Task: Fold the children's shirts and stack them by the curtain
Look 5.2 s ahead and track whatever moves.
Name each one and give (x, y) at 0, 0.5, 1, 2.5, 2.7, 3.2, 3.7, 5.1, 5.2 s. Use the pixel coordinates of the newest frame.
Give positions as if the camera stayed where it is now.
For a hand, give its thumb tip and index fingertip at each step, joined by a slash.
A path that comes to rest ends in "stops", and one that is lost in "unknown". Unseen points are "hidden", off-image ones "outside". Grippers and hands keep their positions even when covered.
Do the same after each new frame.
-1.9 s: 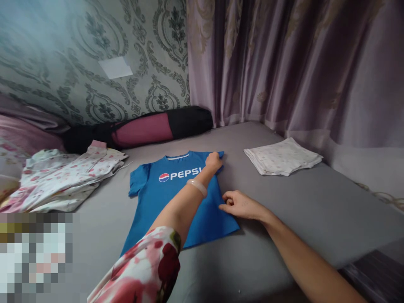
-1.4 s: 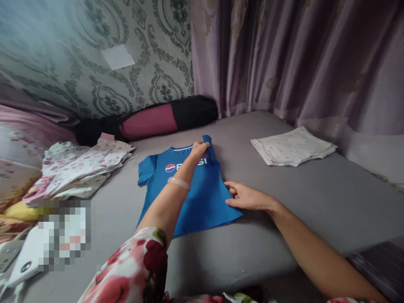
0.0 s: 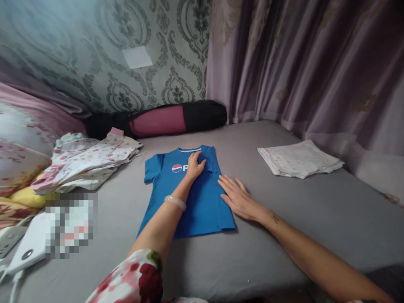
left hand: (204, 161)/(203, 152) (202, 162)/(202, 153) (201, 162)/(202, 154) (200, 161)/(202, 153) (200, 162)/(204, 153) (206, 164)/(211, 157) (198, 159)/(201, 157) (190, 161)/(190, 156) (189, 162)/(189, 158)
right hand: (222, 195)/(216, 182) (213, 174)/(212, 164) (211, 157)/(210, 150) (207, 169)/(208, 160) (212, 162)/(210, 158) unknown

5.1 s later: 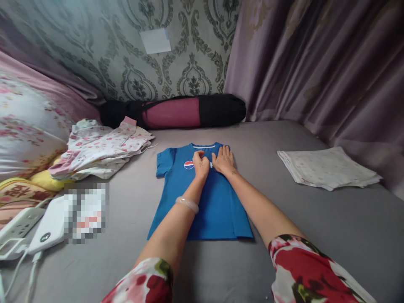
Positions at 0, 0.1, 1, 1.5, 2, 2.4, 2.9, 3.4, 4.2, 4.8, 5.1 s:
left hand: (203, 159)/(204, 153) (202, 160)/(202, 155) (193, 194)/(181, 182) (191, 195)/(179, 183) (190, 196)/(178, 184) (190, 196)/(179, 184) (190, 197)/(179, 185) (190, 197)/(180, 185) (182, 192)/(176, 183) (165, 187)/(163, 184) (157, 187)/(158, 188)
right hand: (214, 153)/(221, 147) (214, 153)/(221, 147) (209, 152)/(216, 146) (209, 155)/(216, 148) (213, 158)/(219, 151) (215, 159)/(220, 152) (218, 177)/(223, 165) (218, 191)/(224, 177) (213, 159)/(220, 151) (190, 158)/(190, 155) (157, 162)/(160, 162)

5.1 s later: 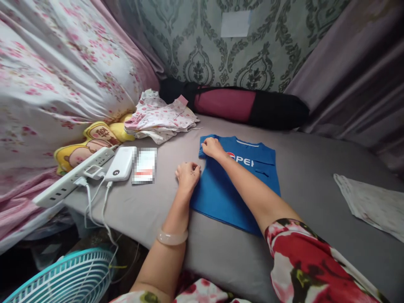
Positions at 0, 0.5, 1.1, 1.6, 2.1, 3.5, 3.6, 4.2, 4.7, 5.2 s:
blue Pepsi T-shirt: (236, 180) (236, 180) (235, 179) (236, 181) (240, 185) (251, 186) (251, 185) (248, 183) stops
left hand: (198, 166)/(198, 168) (203, 168)/(202, 172) (207, 173)/(202, 178) (206, 175)/(202, 178) (213, 176)/(208, 181) (225, 183)/(230, 176) (226, 183)/(230, 175) (235, 190)/(229, 173) (227, 170)/(229, 166) (200, 160)/(201, 160)
right hand: (203, 145)/(203, 146) (201, 151)/(202, 147) (196, 151)/(200, 146) (206, 148)/(204, 146) (230, 144)/(226, 135) (245, 153)/(245, 147) (242, 148)/(238, 145) (220, 144)/(226, 138) (227, 148)/(233, 142) (227, 151)/(232, 146)

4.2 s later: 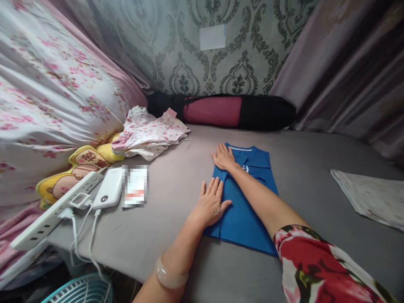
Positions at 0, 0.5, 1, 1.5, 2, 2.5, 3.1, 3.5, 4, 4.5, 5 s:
left hand: (232, 201)/(224, 182) (220, 182)/(222, 177) (192, 174)/(193, 174) (191, 175)/(192, 175) (190, 175)/(190, 175) (189, 174)/(189, 175) (203, 172)/(219, 178) (207, 175)/(220, 181) (202, 173)/(215, 176) (200, 173)/(212, 174) (200, 173)/(211, 174)
right hand: (213, 153)/(218, 146) (219, 156)/(225, 149) (219, 160)/(225, 153) (216, 168)/(220, 158) (209, 179)/(213, 167) (204, 191)/(206, 176) (219, 157)/(221, 149) (218, 157)/(219, 149) (240, 149)/(238, 147) (243, 156)/(244, 158) (238, 153)/(238, 154)

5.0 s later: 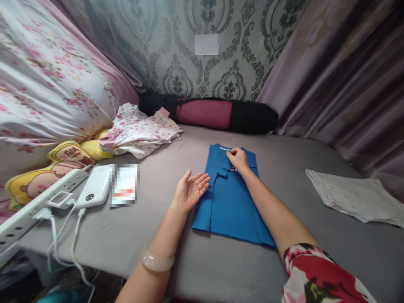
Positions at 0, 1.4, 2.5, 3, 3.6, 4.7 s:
left hand: (192, 171)/(203, 172) (191, 171)/(200, 172) (191, 171)/(200, 174) (192, 172)/(200, 174) (216, 183)/(217, 173) (234, 205)/(231, 190)
right hand: (228, 153)/(228, 154) (206, 154)/(211, 148) (208, 152)/(210, 147) (208, 158)/(212, 151) (241, 178)/(239, 168) (234, 205)/(231, 188)

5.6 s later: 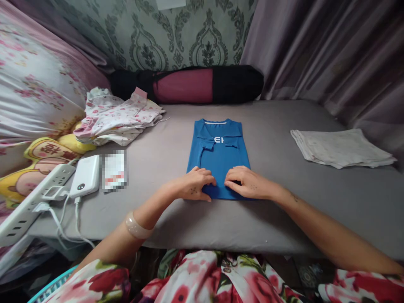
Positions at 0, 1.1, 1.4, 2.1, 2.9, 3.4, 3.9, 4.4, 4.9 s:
blue Pepsi T-shirt: (218, 158) (219, 156) (219, 155) (219, 153) stops
left hand: (215, 203)/(216, 191) (191, 195)/(199, 185) (203, 201)/(200, 184) (181, 189)/(199, 179) (195, 164)/(193, 165) (194, 165)/(190, 161) (219, 187)/(219, 169) (215, 181)/(215, 167) (211, 175)/(212, 163)
right hand: (226, 184)/(225, 189) (255, 190)/(245, 184) (252, 182)/(247, 183) (246, 171)/(248, 177) (246, 167)/(245, 171) (249, 168)/(250, 166) (220, 191)/(214, 173) (223, 188)/(216, 173) (226, 187)/(219, 173)

